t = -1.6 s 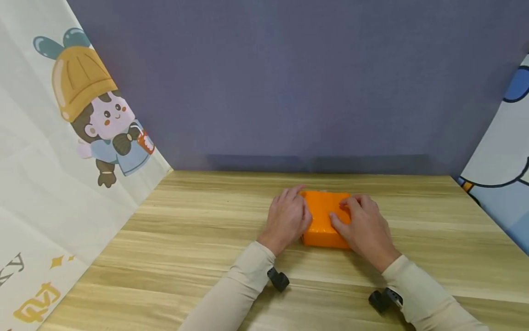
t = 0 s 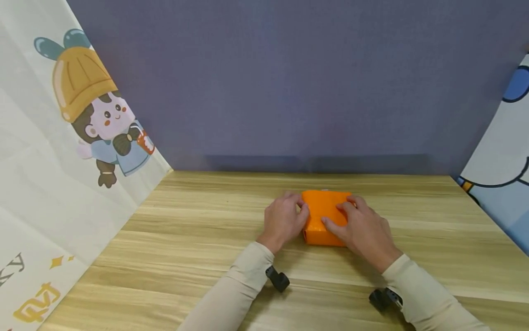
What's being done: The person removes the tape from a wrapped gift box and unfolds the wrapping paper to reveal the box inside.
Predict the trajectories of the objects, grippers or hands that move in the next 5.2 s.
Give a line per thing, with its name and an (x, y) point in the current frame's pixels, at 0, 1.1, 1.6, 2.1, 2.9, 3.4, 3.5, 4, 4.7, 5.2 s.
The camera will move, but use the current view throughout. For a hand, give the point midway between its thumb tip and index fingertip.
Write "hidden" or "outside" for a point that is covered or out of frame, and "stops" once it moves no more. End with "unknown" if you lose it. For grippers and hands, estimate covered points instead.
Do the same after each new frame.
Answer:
left hand: (307, 208) (306, 205) (303, 204) (300, 204) (288, 205) (279, 217) (279, 218) (280, 215) (317, 214) (310, 209)
right hand: (336, 215) (338, 214) (340, 213) (340, 213) (342, 212) (347, 209) (347, 209) (350, 208) (357, 199) (361, 202)

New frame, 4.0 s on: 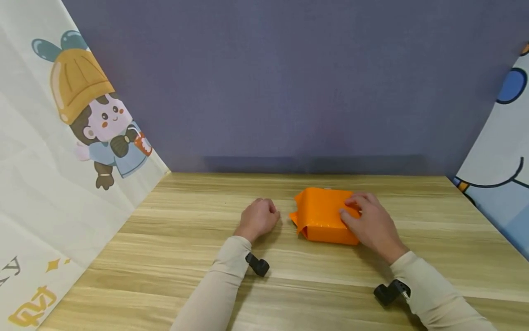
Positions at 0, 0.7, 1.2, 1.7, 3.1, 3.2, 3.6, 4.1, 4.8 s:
left hand: (278, 216) (314, 215) (307, 210) (314, 212) (326, 226) (326, 225) (325, 223) (324, 222) (321, 214)
right hand: (347, 208) (354, 200) (358, 203) (358, 207) (358, 216) (358, 217) (360, 219) (364, 212) (356, 209)

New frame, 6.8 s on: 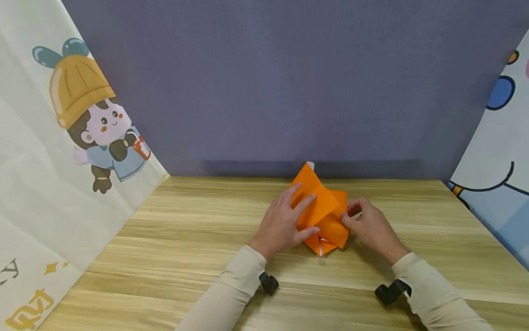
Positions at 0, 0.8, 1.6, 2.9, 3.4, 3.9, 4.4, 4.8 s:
orange wrapping paper with white underside: (321, 211) (322, 210) (316, 209) (307, 211) (304, 213) stops
left hand: (319, 212) (292, 187) (278, 190) (271, 206) (286, 217) (293, 223) (298, 218) (297, 218)

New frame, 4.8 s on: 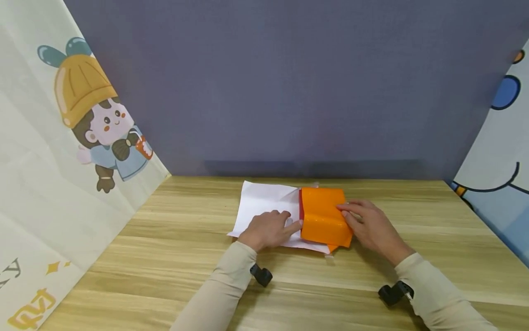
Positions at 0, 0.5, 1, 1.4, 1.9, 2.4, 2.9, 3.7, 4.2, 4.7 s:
orange wrapping paper with white underside: (304, 218) (306, 218) (304, 220) (302, 221) (301, 222) (300, 222) (300, 222) (312, 226) (315, 226) (321, 227)
left hand: (298, 221) (301, 225) (302, 229) (303, 242) stops
right hand: (344, 212) (332, 218) (328, 221) (330, 220) (341, 210) (352, 196) (360, 195) (390, 189) (378, 206) (378, 224)

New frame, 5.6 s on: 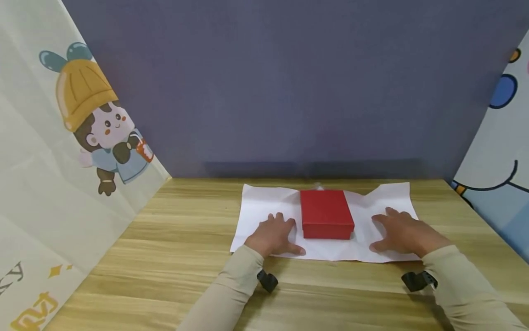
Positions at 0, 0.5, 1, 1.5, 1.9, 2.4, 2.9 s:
orange wrapping paper with white underside: (326, 227) (327, 227) (330, 221) (328, 226) (322, 244) (322, 233) (323, 234)
left hand: (301, 242) (299, 242) (293, 228) (288, 229) (277, 242) (277, 229) (273, 225)
right hand: (377, 236) (375, 234) (376, 225) (376, 230) (374, 255) (374, 240) (375, 240)

